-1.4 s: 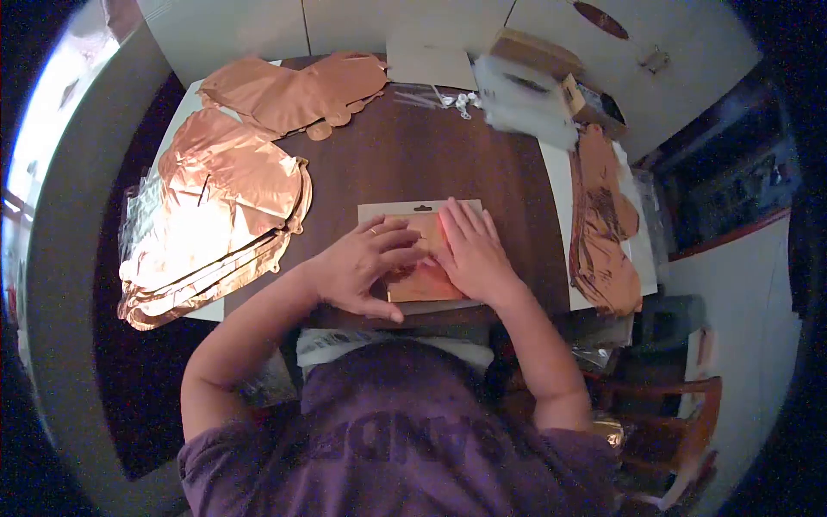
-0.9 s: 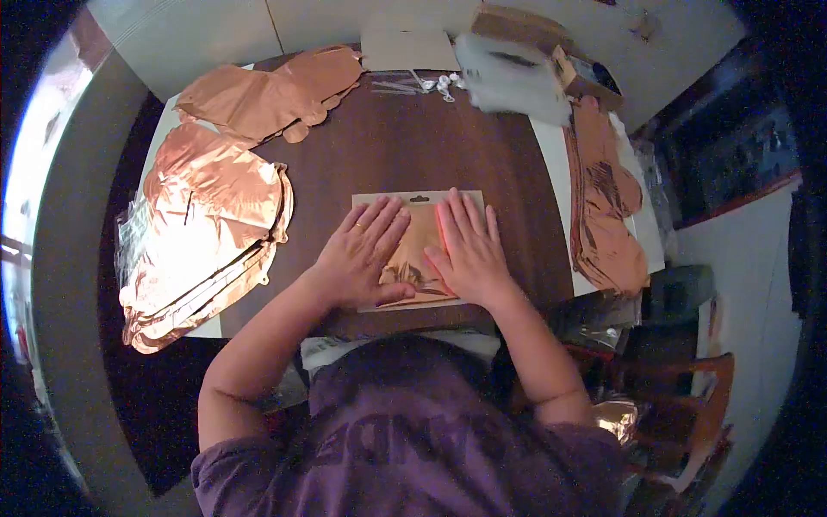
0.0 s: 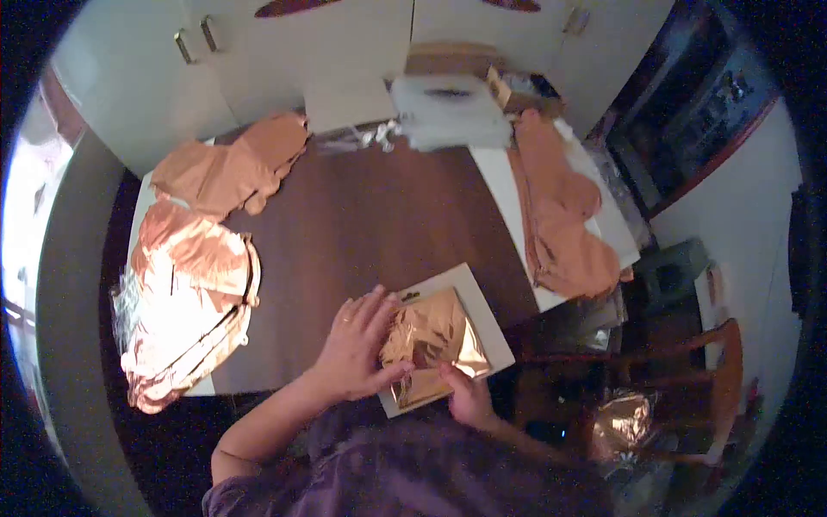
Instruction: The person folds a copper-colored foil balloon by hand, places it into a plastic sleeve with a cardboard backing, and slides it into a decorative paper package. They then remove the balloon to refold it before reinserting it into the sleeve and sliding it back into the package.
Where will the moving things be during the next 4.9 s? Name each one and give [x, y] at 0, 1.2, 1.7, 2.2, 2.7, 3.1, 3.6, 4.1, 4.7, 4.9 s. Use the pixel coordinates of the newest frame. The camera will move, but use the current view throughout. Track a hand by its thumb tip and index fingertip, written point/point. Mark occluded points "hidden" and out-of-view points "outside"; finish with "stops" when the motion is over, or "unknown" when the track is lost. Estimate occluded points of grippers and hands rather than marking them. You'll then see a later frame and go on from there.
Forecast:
folded copper foil balloon: [433, 343] [497, 301] [477, 353] [453, 370] [434, 354] [444, 343] [437, 346] [435, 342] [409, 348] [403, 351]
cardboard backing card: [433, 337] [501, 294] [476, 346] [450, 365] [434, 350] [446, 337] [440, 340] [434, 336] [415, 341] [409, 347]
clear plastic sleeve: hidden [456, 109] [404, 246] [395, 259] [406, 264] [405, 265] [401, 269] [405, 265] [394, 276] [395, 300]
left hand: [411, 367]/[388, 298] [448, 93]/[445, 92] [384, 285]/[381, 275] [385, 293]/[377, 283] [386, 304]/[386, 295] [386, 320]/[377, 307] [392, 326]/[390, 318] [408, 337]/[412, 325] [338, 295]/[334, 279] [365, 338]/[372, 332]
right hand: [441, 373]/[441, 364] [516, 326]/[507, 331] [505, 365]/[500, 350] [482, 376]/[476, 365] [463, 359]/[453, 353] [463, 358]/[459, 347] [449, 368]/[442, 368] [442, 390]/[434, 362] [421, 381]/[413, 370] [420, 381]/[411, 375]

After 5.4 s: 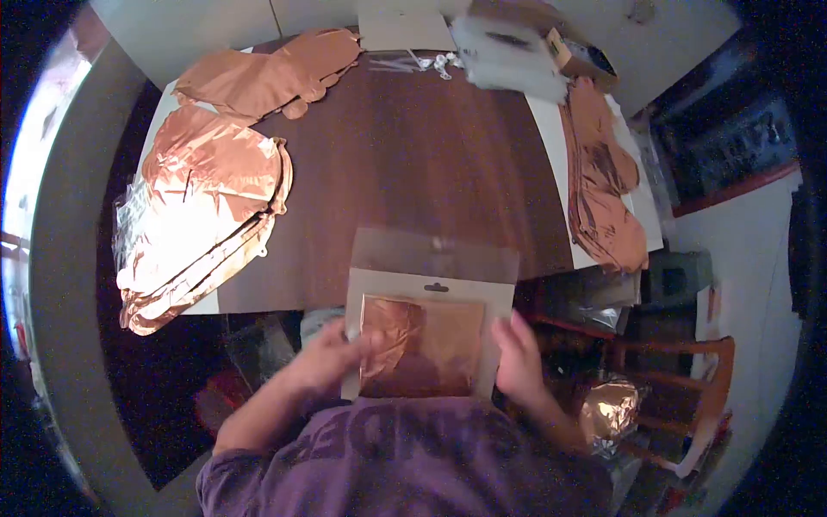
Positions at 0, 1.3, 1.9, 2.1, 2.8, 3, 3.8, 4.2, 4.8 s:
folded copper foil balloon: [421, 346] [406, 242] [404, 236] [405, 234] [411, 226] stops
cardboard backing card: [426, 336] [410, 235] [410, 231] [411, 228] [417, 222] stops
clear plastic sleeve: [429, 317] [410, 236] [410, 232] [411, 230] [411, 227] [411, 227] [422, 229] stops
thin plastic straw: hidden hidden hidden hidden [395, 52] [398, 57] [463, 289] [478, 271] hidden
left hand: [384, 338]/[387, 338] [406, 341]/[412, 340] [378, 291]/[387, 256] [382, 294]/[388, 256] [385, 294]/[388, 254] [383, 297]/[387, 254] [418, 285]/[423, 274] [418, 286]/[424, 275] [417, 299]/[426, 278]
right hand: [492, 322]/[483, 312] [424, 307]/[421, 284] [457, 292]/[463, 257] [462, 286]/[466, 256] [415, 56]/[427, 56] [412, 51]/[424, 46] [481, 308]/[484, 300] [482, 298]/[490, 267] [489, 299]/[495, 274]

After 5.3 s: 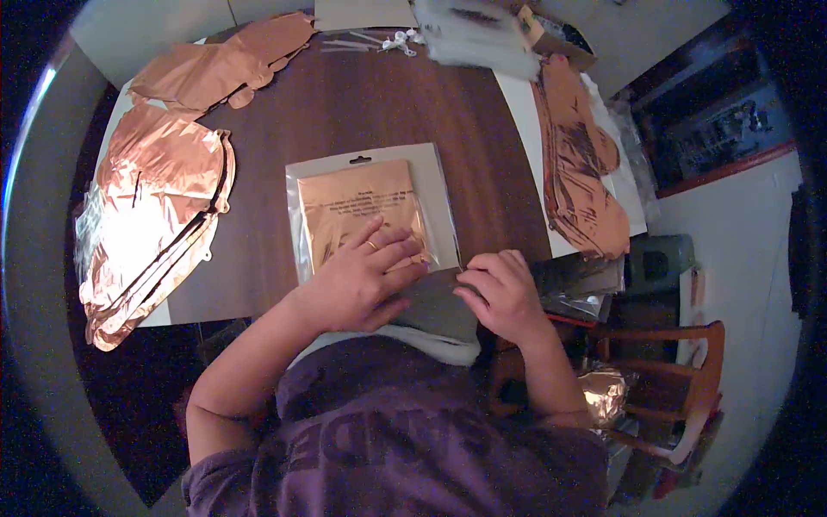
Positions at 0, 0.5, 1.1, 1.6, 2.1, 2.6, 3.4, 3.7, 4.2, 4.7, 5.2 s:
folded copper foil balloon: [362, 217] [362, 217] [362, 217] [362, 217] [362, 217] [362, 217] [376, 238] [374, 224] [462, 340] [626, 299] hidden
cardboard backing card: [371, 213] [371, 213] [371, 213] [371, 213] [371, 213] [371, 213] [380, 232] [380, 218] [467, 336] [624, 301] hidden
clear plastic sleeve: [371, 216] [370, 208] [368, 211] [364, 215] [367, 210] [367, 210] [380, 232] [380, 218] [468, 336] [624, 301] hidden
left hand: [403, 306]/[425, 267] [400, 300]/[421, 259] [396, 307]/[416, 259] [371, 313]/[385, 283] [209, 373]/[205, 367] [200, 353]/[196, 350] [323, 298]/[318, 289] [330, 297]/[337, 257] [418, 377]/[457, 364] [336, 369]/[359, 353] [137, 280]/[124, 262]
right hand: [462, 294]/[463, 275] [456, 298]/[462, 288] [452, 312]/[458, 304] [427, 299]/[436, 290] [431, 299]/[440, 288] [449, 302]/[445, 255] [443, 278]/[454, 262] [436, 266]/[456, 241] [522, 326]/[508, 320] [626, 336]/[625, 340] [664, 256]/[668, 258]

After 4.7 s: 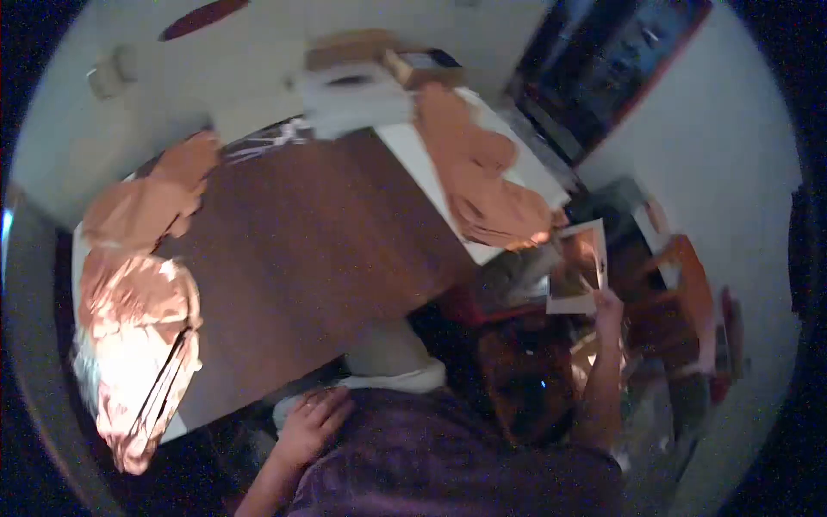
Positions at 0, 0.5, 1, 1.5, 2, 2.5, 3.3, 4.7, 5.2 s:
copper letter A foil balloon: [136, 349] [123, 338] [121, 346] [101, 340] [183, 340] [240, 253] [270, 263] [228, 305] [228, 305]
copper bottle-shaped foil balloon: [481, 171] [481, 171] [481, 171] [481, 171] [481, 171] [481, 171] [481, 171] [474, 149] [667, 233]
left hand: [335, 426]/[348, 406] [147, 402]/[130, 388] [131, 378]/[129, 379] [109, 368]/[103, 365] [138, 346]/[108, 328] [137, 295]/[117, 272] [250, 290]/[231, 251] [468, 154]/[454, 124] [463, 189]/[452, 143]
right hand: [595, 296]/[596, 299] [599, 210]/[605, 209] [139, 350]/[148, 338] [114, 315]/[118, 306] [227, 273]/[211, 280] [331, 190]/[308, 178] [362, 210]/[356, 177] [472, 113]/[474, 116] [700, 184]/[696, 185]

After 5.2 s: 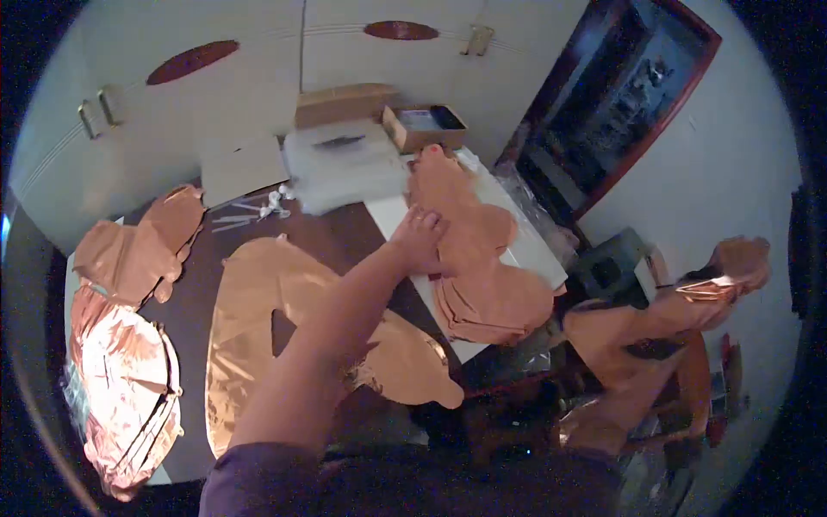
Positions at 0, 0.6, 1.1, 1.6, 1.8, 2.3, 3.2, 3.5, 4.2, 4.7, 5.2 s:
copper bottle-shaped foil balloon: [665, 317] [337, 304] [301, 323] [307, 332] stops
copper lobed foil balloon: [140, 248] [140, 248] [140, 248] [141, 248] [148, 245] [142, 243] [140, 243] [146, 240] [108, 155] [207, 169] [290, 337]
left hand: [451, 275]/[444, 221] [242, 398]/[224, 358] [237, 412]/[216, 368] [149, 298]/[142, 283] [151, 293]/[147, 283] [162, 260]/[162, 265] [153, 272]/[156, 268] [145, 245]/[147, 249] [39, 208]/[42, 195] [252, 420]/[242, 388] [274, 429]/[261, 387]
right hand: [706, 267]/[702, 267] [259, 244]/[269, 243] [263, 291]/[264, 269] [187, 284]/[174, 270] [181, 274]/[179, 269] [160, 254]/[157, 238] [155, 241]/[160, 240] [162, 274]/[162, 249] [90, 203]/[83, 134] [184, 167]/[195, 150] [366, 433]/[352, 422]

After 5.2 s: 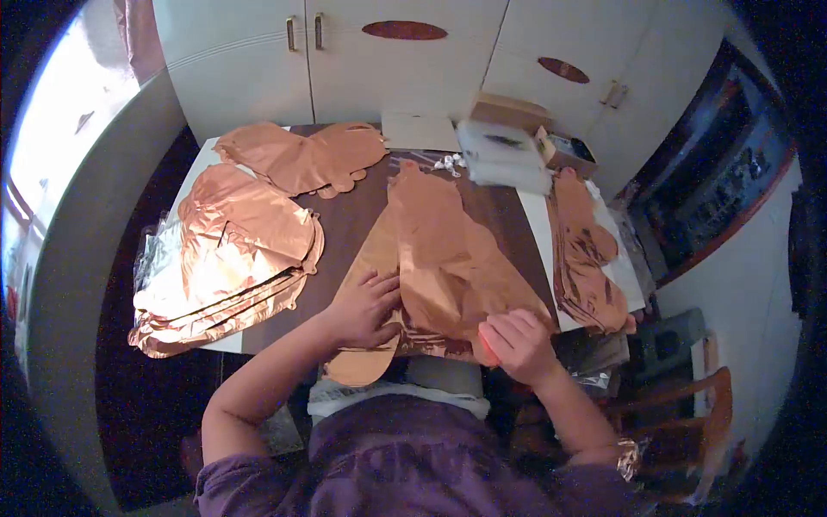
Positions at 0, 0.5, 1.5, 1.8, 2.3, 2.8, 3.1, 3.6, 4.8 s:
copper lobed foil balloon: [446, 258] [440, 258] [446, 278] [450, 281] [448, 282] [447, 282] [448, 281] [449, 282] [438, 271]
left hand: [399, 328]/[407, 287] [387, 297]/[386, 268] [402, 304]/[404, 268] [418, 297]/[420, 260] [442, 301]/[453, 275] [442, 309]/[455, 282] [442, 311]/[454, 282] [448, 309]/[459, 282] [431, 316]/[462, 280]
right hand: [492, 343]/[487, 328] [478, 340]/[473, 323] [495, 354]/[485, 359] [509, 349]/[501, 356] [506, 344]/[500, 350] [504, 344]/[501, 344] [504, 345]/[502, 345] [511, 340]/[507, 343] [473, 324]/[472, 296]

